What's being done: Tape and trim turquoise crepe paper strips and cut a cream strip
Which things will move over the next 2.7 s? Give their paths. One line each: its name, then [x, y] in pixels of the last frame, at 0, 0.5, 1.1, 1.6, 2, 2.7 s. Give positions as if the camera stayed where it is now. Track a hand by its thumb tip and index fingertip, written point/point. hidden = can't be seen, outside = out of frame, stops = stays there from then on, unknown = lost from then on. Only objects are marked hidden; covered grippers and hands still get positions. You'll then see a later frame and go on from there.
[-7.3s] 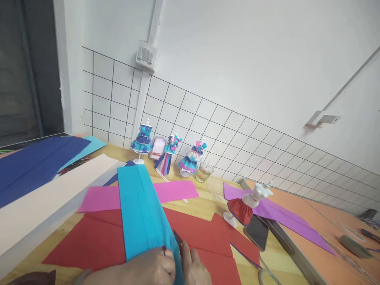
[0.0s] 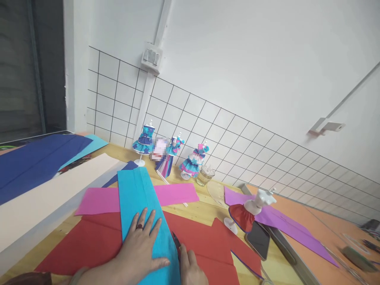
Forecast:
right hand: [190, 263]/[180, 247] [191, 263]/[181, 245] [189, 262]/[179, 244] [184, 254]/[178, 240] [186, 256]/[178, 241] [183, 252]/[176, 239]

